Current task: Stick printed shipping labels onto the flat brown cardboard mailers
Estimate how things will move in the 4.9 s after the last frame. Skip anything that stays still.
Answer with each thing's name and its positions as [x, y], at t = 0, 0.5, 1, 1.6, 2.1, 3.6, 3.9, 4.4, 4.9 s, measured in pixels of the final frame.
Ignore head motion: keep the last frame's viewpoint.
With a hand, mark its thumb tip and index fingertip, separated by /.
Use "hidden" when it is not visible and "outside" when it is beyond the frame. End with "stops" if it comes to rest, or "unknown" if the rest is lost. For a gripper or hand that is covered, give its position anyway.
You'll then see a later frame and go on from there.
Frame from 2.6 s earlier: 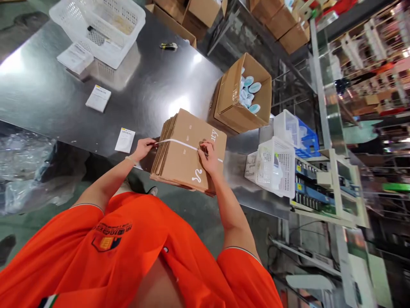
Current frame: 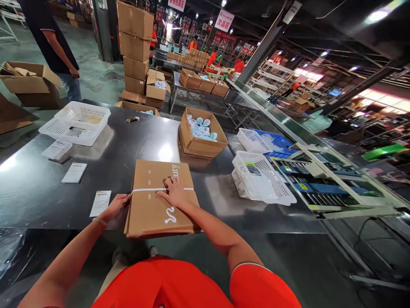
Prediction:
white plastic strap: hidden [147, 189] [149, 190] [152, 190] [150, 191] [148, 187] [137, 178] [157, 183] [36, 80]
right hand: [156, 192]/[164, 187] [159, 193]/[167, 189] [165, 192]/[172, 189] [167, 192]/[175, 189] [166, 191]/[174, 189] [163, 191]/[170, 189] [161, 190]/[167, 188] [195, 180]/[205, 182] [12, 94]/[59, 107]

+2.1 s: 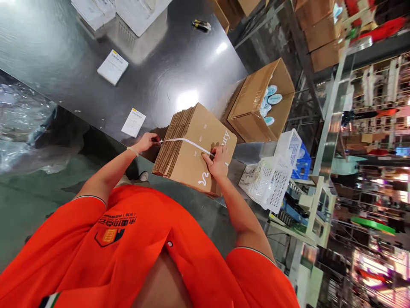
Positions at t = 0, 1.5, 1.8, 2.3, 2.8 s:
white plastic strap: [190, 143] [192, 140] [197, 129] [220, 146] hidden
left hand: [164, 145]/[157, 143] [169, 141]/[164, 139] [167, 133]/[159, 133] [189, 142]/[176, 134] [126, 149]/[114, 137]
right hand: [202, 151]/[209, 153] [198, 149]/[207, 151] [198, 148]/[205, 149] [242, 161]/[249, 169] unknown

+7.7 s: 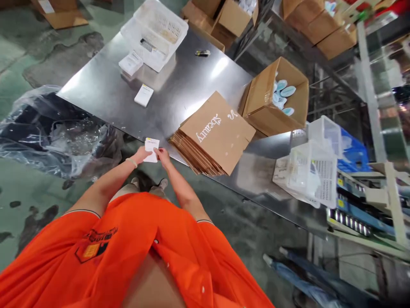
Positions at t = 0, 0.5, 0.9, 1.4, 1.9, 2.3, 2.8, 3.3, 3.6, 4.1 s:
folded strip of shipping labels: [151, 150] [151, 160] [163, 163] [158, 149] [145, 131] [131, 107] [130, 98] [126, 113] [130, 114] [170, 104]
white printed slip with yellow corner: hidden hidden hidden [164, 138] [147, 117] [136, 99] [137, 87] [160, 58] [159, 46] [169, 20]
right hand: [153, 147]/[158, 150] [161, 152]/[165, 158] [169, 156]/[170, 162] [171, 126]/[172, 133] [147, 96]/[153, 104] [136, 77]/[143, 86] [135, 77]/[141, 89] [164, 52]/[168, 50] [158, 53]/[160, 48] [168, 103]/[169, 107]

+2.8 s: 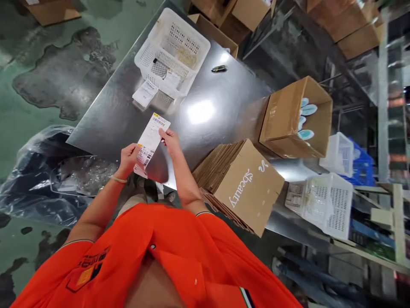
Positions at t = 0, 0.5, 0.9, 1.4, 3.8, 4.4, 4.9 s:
folded strip of shipping labels: [149, 147] [144, 163] [149, 165] [203, 175] hidden [223, 213] [224, 221]
white printed slip with yellow corner: [155, 132] [175, 84] [177, 75] [214, 99] hidden hidden hidden
flat brown cardboard mailer: [249, 186] [249, 186] [249, 186] [249, 186] [249, 186] [298, 233] [296, 242]
printed shipping label: hidden hidden hidden [212, 176] hidden [290, 233] [292, 241]
left hand: [143, 147]/[142, 151] [142, 153]/[141, 160] [148, 156]/[147, 161] [195, 196]/[193, 175] unknown
right hand: [154, 124]/[160, 134] [181, 81]/[187, 80] [176, 88]/[179, 81] [203, 183]/[200, 175] [236, 178]/[247, 170] [295, 233]/[294, 231] [232, 215]/[231, 211]

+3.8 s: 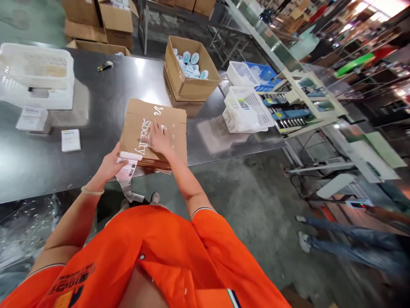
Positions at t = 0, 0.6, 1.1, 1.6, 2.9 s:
folded strip of shipping labels: hidden [151, 166] [148, 170] [149, 158] [151, 176]
flat brown cardboard mailer: [155, 131] [216, 141] [206, 146] [206, 146] hidden
flat brown cardboard mailer: hidden [152, 130] [152, 130] [152, 130] [212, 144]
printed shipping label: hidden [213, 145] [205, 147] [205, 147] hidden
printed shipping label: hidden [152, 163] [147, 162] [154, 139] [210, 148]
right hand: [145, 133]/[154, 123] [216, 143]/[218, 142] [147, 160]/[150, 159] [161, 127]/[161, 130] [204, 146]/[206, 145]

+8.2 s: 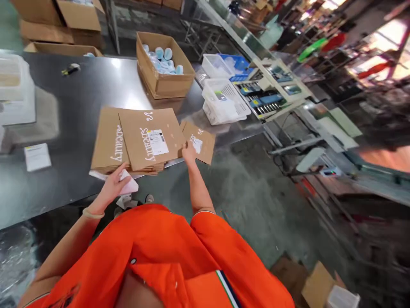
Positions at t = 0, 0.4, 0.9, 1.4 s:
folded strip of shipping labels: [125, 182] [144, 186] [122, 196] [126, 186]
flat brown cardboard mailer: [152, 137] [196, 143] stops
printed shipping label: [157, 142] [195, 146] stops
left hand: [130, 176]/[128, 166] [144, 189]/[139, 177] [104, 180]/[108, 180] [131, 183]/[127, 175]
right hand: [184, 146]/[185, 144] [202, 148]/[208, 145] [119, 193]/[126, 188] [127, 180]/[129, 181]

